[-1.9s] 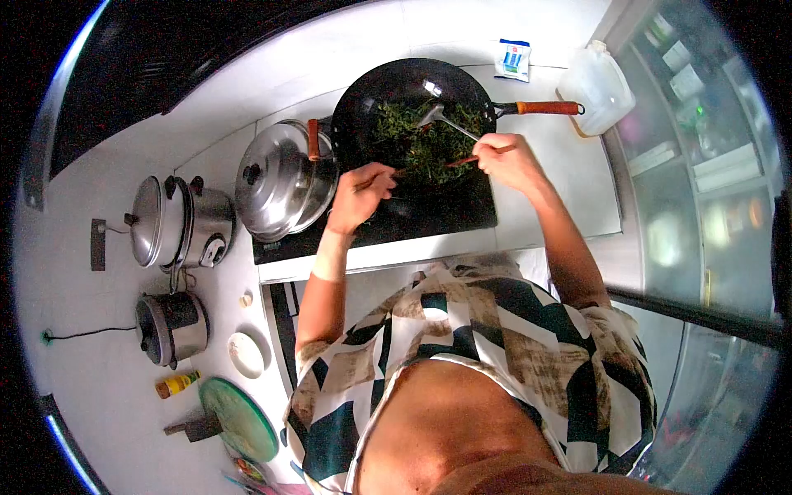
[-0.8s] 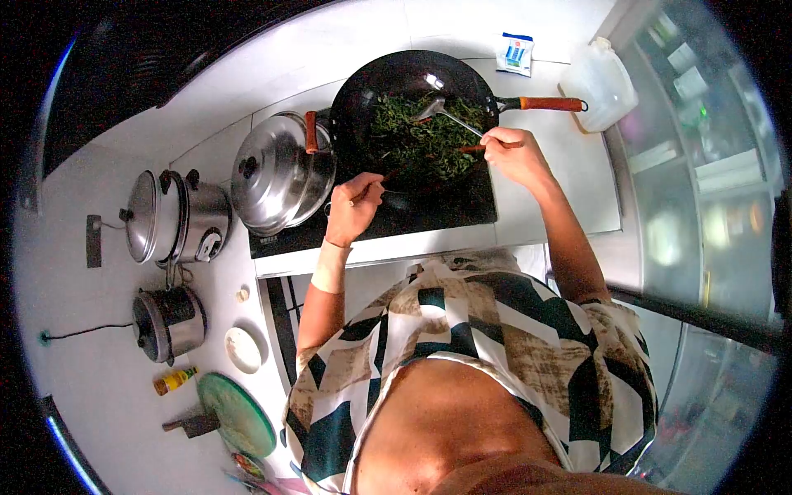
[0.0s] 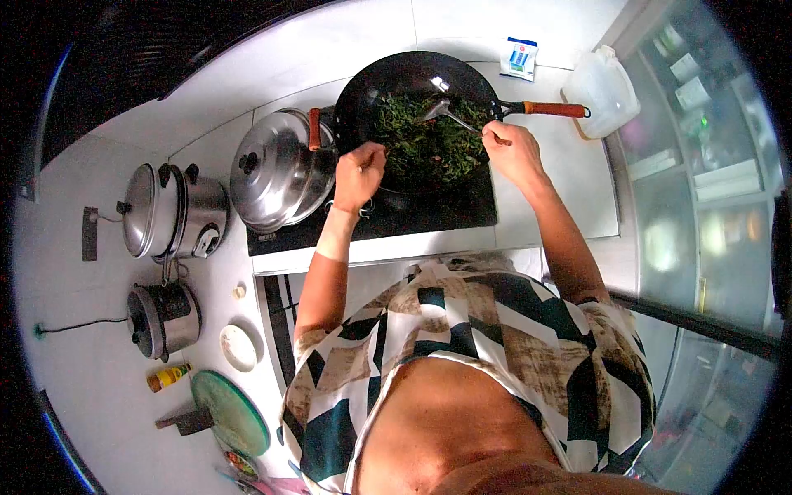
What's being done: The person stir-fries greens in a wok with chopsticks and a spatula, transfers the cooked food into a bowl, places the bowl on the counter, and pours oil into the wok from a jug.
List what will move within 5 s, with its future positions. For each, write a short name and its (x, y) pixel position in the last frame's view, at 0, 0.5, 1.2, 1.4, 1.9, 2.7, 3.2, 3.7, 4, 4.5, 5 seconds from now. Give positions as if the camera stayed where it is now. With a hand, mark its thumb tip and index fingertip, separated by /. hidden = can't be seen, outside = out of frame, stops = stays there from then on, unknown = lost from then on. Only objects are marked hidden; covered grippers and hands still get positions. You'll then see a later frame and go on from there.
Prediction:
reddish-brown wooden chopstick: (493, 136) (473, 137) (464, 135) (465, 124) (473, 111) (502, 123) (477, 118) (568, 116) (575, 144) (569, 147) hidden
reddish-brown wooden chopstick: (371, 160) (378, 162) (371, 161) (379, 140) (391, 161) (395, 184) (388, 159) (366, 160) (371, 166) (377, 179) (434, 121)
long metal spatula: (471, 127) (471, 127) (471, 127) (471, 127) (471, 127) (471, 127) (471, 127) (471, 127) (484, 111) (478, 125) (520, 95)
leafy greens: (428, 139) (424, 134) (426, 142) (427, 145) (434, 144) (445, 143) (439, 136) (432, 134) (429, 136) (431, 139) (452, 135)
left hand: (381, 153)/(384, 150) (388, 158)/(388, 159) (385, 153)/(390, 150) (388, 135)/(389, 131) (400, 156)/(399, 155) (404, 176)/(406, 170) (398, 153)/(399, 148) (373, 154)/(379, 151) (369, 167)/(373, 160) (378, 178)/(381, 169) (442, 120)/(442, 113)
right hand: (486, 132)/(491, 137) (467, 131)/(467, 135) (467, 129)/(462, 133) (451, 121)/(451, 121) (463, 114)/(459, 117) (500, 115)/(495, 122) (474, 109)/(470, 115) (575, 93)/(566, 105) (539, 131)/(545, 126) (515, 154)/(525, 145) (541, 131)/(551, 135)

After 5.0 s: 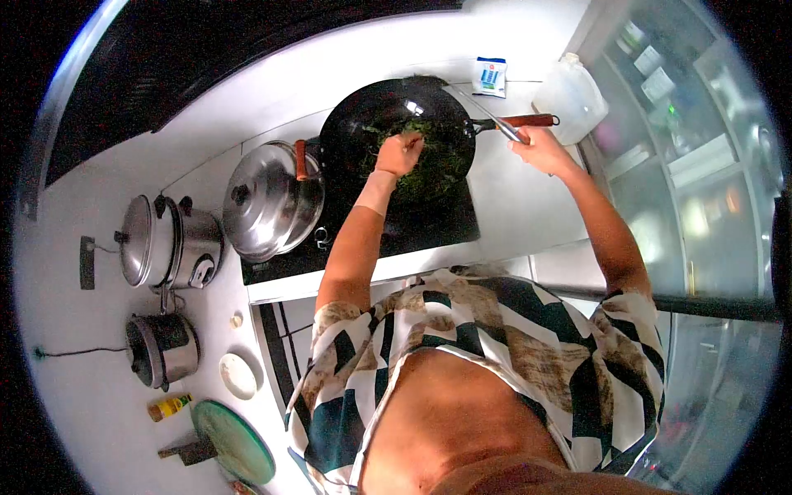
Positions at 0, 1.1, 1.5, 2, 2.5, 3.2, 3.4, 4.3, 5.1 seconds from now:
reddish-brown wooden chopstick: hidden (554, 142) (559, 140) (470, 149) (459, 155) (451, 161) (434, 153) (439, 158) (412, 156)
reddish-brown wooden chopstick: (410, 145) (394, 179) (407, 159) (382, 190) (386, 190) (376, 212) (372, 213) (380, 205) (358, 214)
long metal spatula: (488, 113) (454, 131) (452, 131) (458, 134) stops
leafy greens: (427, 157) (408, 155) (412, 158) (408, 154) (400, 160) (398, 163) (398, 167) (397, 161) (390, 167)
left hand: (417, 144)/(417, 137) (402, 177)/(401, 175) (414, 155)/(414, 146) (396, 187)/(396, 178) (391, 188)/(391, 183) (380, 210)/(380, 204) (378, 209)/(378, 203) (387, 199)/(387, 194) (363, 202)/(360, 197)
right hand: (510, 144)/(520, 147) (496, 149)/(497, 142) (499, 137)/(501, 125) (461, 146)/(462, 144) (454, 149)/(449, 153) (451, 148)/(447, 157) (436, 140)/(433, 150) (428, 156)/(430, 164) (407, 148)/(406, 155)

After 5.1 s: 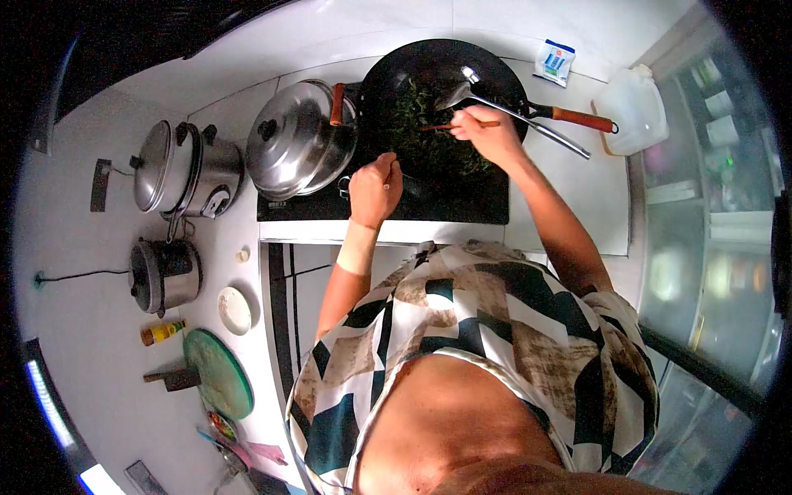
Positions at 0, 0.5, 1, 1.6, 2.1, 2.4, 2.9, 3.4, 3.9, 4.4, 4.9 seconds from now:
reddish-brown wooden chopstick: (460, 126) (464, 135) (482, 135) (491, 137) (473, 127) (490, 125) (509, 133) (525, 124) (513, 133) (531, 129) (500, 132)
reddish-brown wooden chopstick: (390, 174) (400, 180) (398, 179) (400, 173) (408, 174) (410, 169) (420, 165) (437, 168) stops
leafy greens: (434, 132) (433, 130) (439, 128) (443, 127) (441, 127) (445, 128) (454, 127) (457, 131) (454, 129) stops
left hand: (397, 163)/(395, 157) (405, 171)/(406, 166) (408, 170)/(411, 164) (410, 165)/(412, 160) (418, 166)/(420, 160) (422, 163)/(423, 158) (427, 159)/(426, 156) (449, 159)/(451, 153) stops
right hand: (457, 116)/(454, 123) (456, 126)/(457, 136) (473, 122)/(473, 134) (485, 123)/(484, 134) (463, 118)/(464, 129) (484, 114)/(484, 124) (506, 123)/(505, 132) (524, 112)/(521, 124) (504, 124)/(503, 132) (528, 115)/(524, 126) (500, 119)/(496, 127)

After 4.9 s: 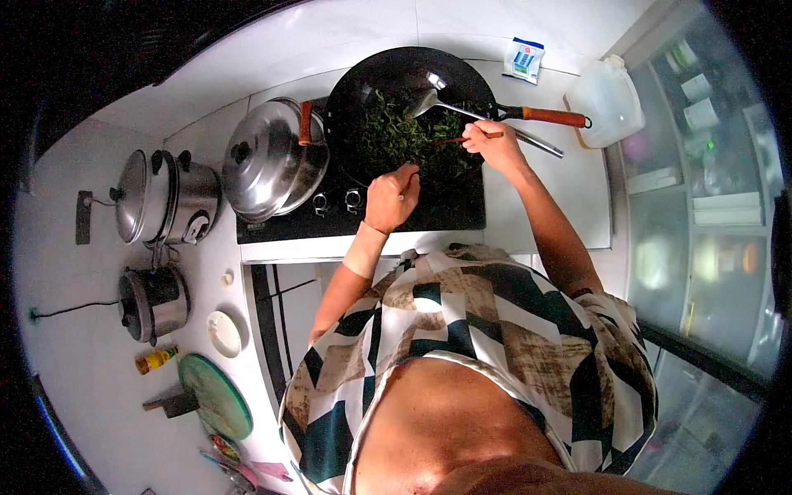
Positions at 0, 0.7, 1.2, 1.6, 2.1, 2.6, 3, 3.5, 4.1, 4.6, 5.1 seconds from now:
reddish-brown wooden chopstick: (468, 139) (460, 135) (460, 138) (471, 143) (470, 139) (477, 130) (470, 124) (461, 127) (468, 121) (455, 135) (458, 130)
reddish-brown wooden chopstick: (407, 184) (397, 181) (405, 179) (389, 173) (397, 177) (389, 171) (390, 163) (399, 164) (377, 168) (388, 169) (373, 176)
left hand: (415, 177)/(416, 170) (404, 172)/(404, 165) (412, 172)/(411, 164) (399, 164)/(399, 160) (405, 170)/(407, 164) (400, 165)/(399, 160) (402, 158)/(403, 154) (407, 160)/(407, 155) (385, 160)/(385, 155) (397, 164)/(397, 158) (384, 168)/(384, 163)
right hand: (467, 126)/(464, 134) (454, 127)/(452, 131) (448, 129)/(448, 137) (463, 133)/(464, 145) (463, 127)/(464, 136) (469, 119)/(471, 131) (463, 114)/(464, 121) (452, 118)/(451, 122) (468, 110)/(465, 117) (446, 128)/(448, 134) (448, 124)/(446, 129)

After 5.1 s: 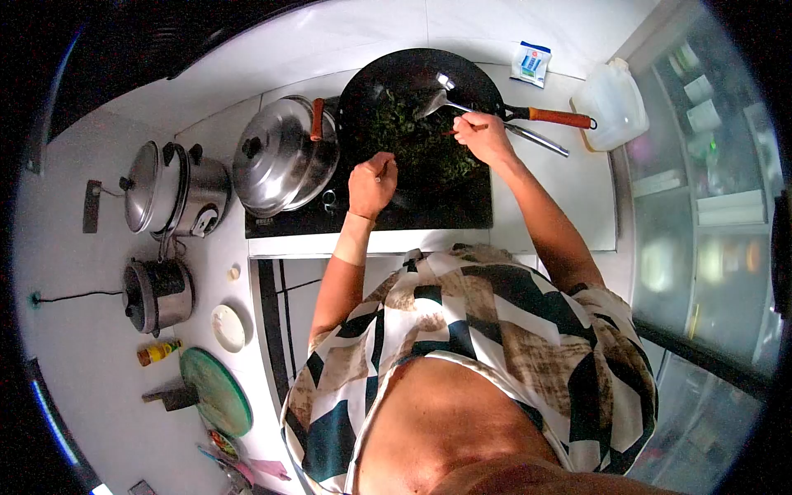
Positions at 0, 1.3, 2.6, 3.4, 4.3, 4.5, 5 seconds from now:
reddish-brown wooden chopstick: (465, 129) (464, 137) (472, 139) (461, 134) (482, 138) (466, 140) (467, 133)
reddish-brown wooden chopstick: (382, 171) (396, 161) (392, 160) (377, 174) (379, 170) (389, 174) (401, 164)
left hand: (393, 163)/(393, 159) (404, 156)/(404, 151) (404, 159)/(409, 156) (388, 169)/(389, 164) (386, 164)/(385, 157) (398, 171)/(399, 167) (412, 159)/(413, 154)
right hand: (456, 122)/(455, 128) (454, 127)/(453, 135) (464, 130)/(464, 137) (454, 128)/(456, 136) (478, 129)/(481, 138) (456, 137)/(463, 146) (457, 126)/(457, 130)

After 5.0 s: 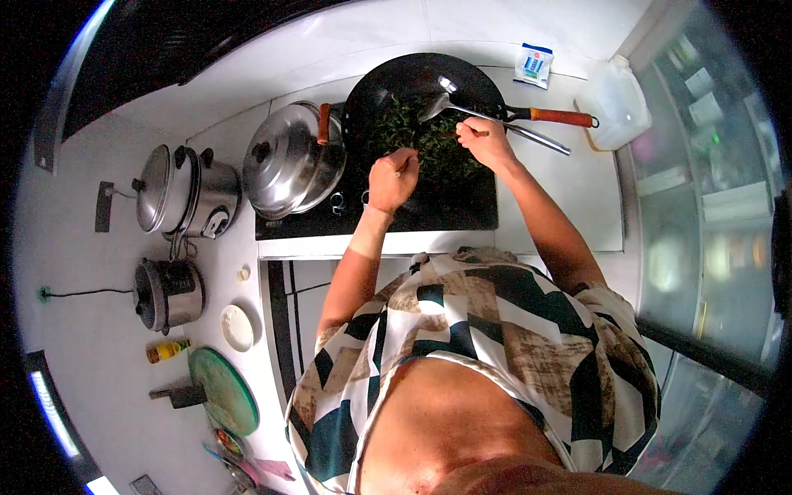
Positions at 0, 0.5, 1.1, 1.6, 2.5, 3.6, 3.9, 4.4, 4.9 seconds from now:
reddish-brown wooden chopstick: (469, 134) (478, 135) (479, 132) (465, 131) (468, 134) (476, 127) (480, 126) (446, 128) (474, 134)
reddish-brown wooden chopstick: (403, 165) (395, 162) (399, 159) (395, 163) (400, 175) (415, 150) (414, 151) (391, 155) (380, 161)
left hand: (415, 160)/(415, 155) (405, 157)/(405, 151) (407, 155)/(407, 151) (407, 158)/(408, 154) (411, 172)/(412, 165) (424, 146)/(425, 140) (425, 146)/(426, 139) (397, 149)/(396, 149) (389, 156)/(388, 152)
right hand: (458, 127)/(459, 131) (469, 126)/(473, 134) (469, 124)/(473, 131) (453, 127)/(460, 132) (458, 127)/(458, 134) (465, 117)/(468, 124) (471, 117)/(477, 125) (437, 125)/(440, 127) (470, 124)/(470, 131)

